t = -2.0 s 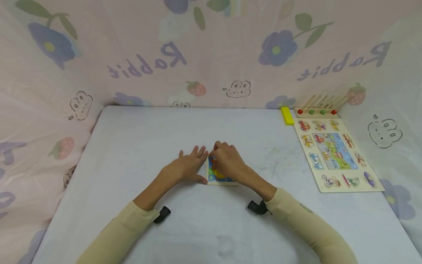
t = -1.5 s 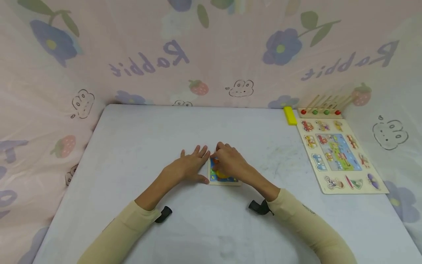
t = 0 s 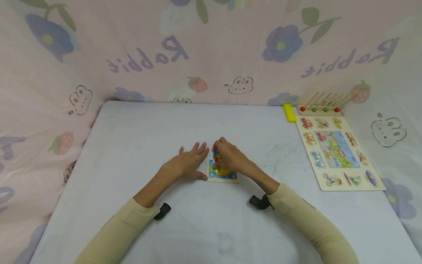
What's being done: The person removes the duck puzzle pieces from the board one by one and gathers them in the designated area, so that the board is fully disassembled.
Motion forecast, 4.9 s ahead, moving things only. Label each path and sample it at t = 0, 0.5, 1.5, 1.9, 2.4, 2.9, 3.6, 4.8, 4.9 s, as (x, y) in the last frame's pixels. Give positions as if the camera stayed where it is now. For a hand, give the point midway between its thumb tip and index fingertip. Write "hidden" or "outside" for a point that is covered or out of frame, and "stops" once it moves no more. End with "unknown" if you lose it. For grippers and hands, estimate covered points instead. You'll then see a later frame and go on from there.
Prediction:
blue puzzle piece with orange duck beak: (214, 158) (215, 156) (239, 140) (249, 145) (247, 145) (247, 146) hidden (248, 145) (248, 145)
right hand: (214, 161) (215, 156) (243, 137) (254, 140) (249, 143) (248, 146) (237, 148) (224, 161) (224, 160)

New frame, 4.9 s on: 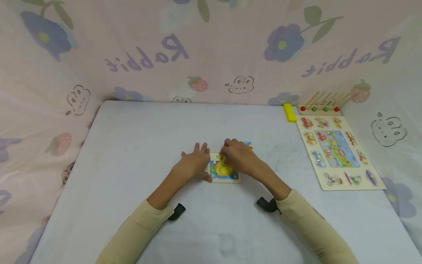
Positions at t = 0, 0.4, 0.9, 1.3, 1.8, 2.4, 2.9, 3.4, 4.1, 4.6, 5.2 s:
puzzle piece with yellow duck head: (222, 158) (223, 157) (223, 158) (224, 157) (223, 157) (224, 153) (239, 148) (261, 145) stops
right hand: (225, 161) (224, 160) (225, 159) (226, 159) (225, 158) (227, 153) (244, 145) (263, 141) (263, 147) (261, 146) (259, 146)

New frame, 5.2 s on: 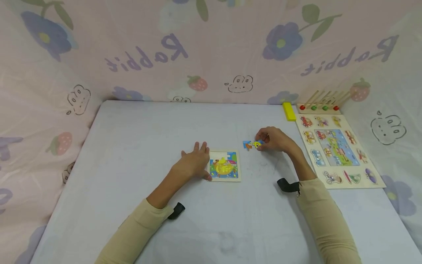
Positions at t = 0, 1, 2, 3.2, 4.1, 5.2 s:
right hand: (259, 145) (255, 144) (232, 159) stops

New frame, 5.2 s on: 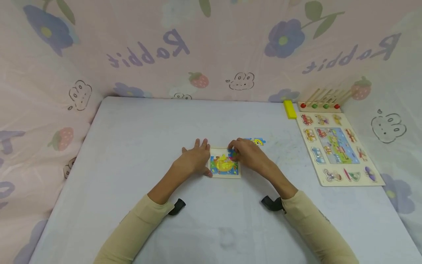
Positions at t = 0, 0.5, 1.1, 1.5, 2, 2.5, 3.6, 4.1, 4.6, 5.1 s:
blue puzzle piece with green and pink patches: (232, 153) (233, 154) (233, 153) (233, 154) (234, 153) (232, 152) (249, 142) (270, 137) stops
right hand: (233, 157) (233, 157) (233, 156) (233, 156) (232, 157) (231, 158) (251, 140) (271, 134) (272, 139) (271, 142)

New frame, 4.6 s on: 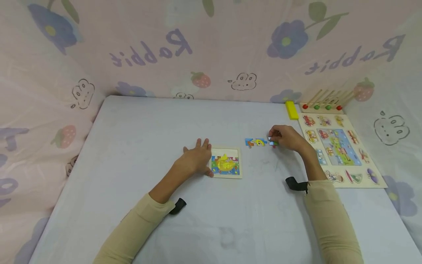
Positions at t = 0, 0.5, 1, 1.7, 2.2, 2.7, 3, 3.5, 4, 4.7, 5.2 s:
right hand: (273, 139) (272, 142) (273, 142) (272, 142) (272, 143) (265, 139) (243, 152) (221, 161) (218, 164) (219, 162) (222, 163)

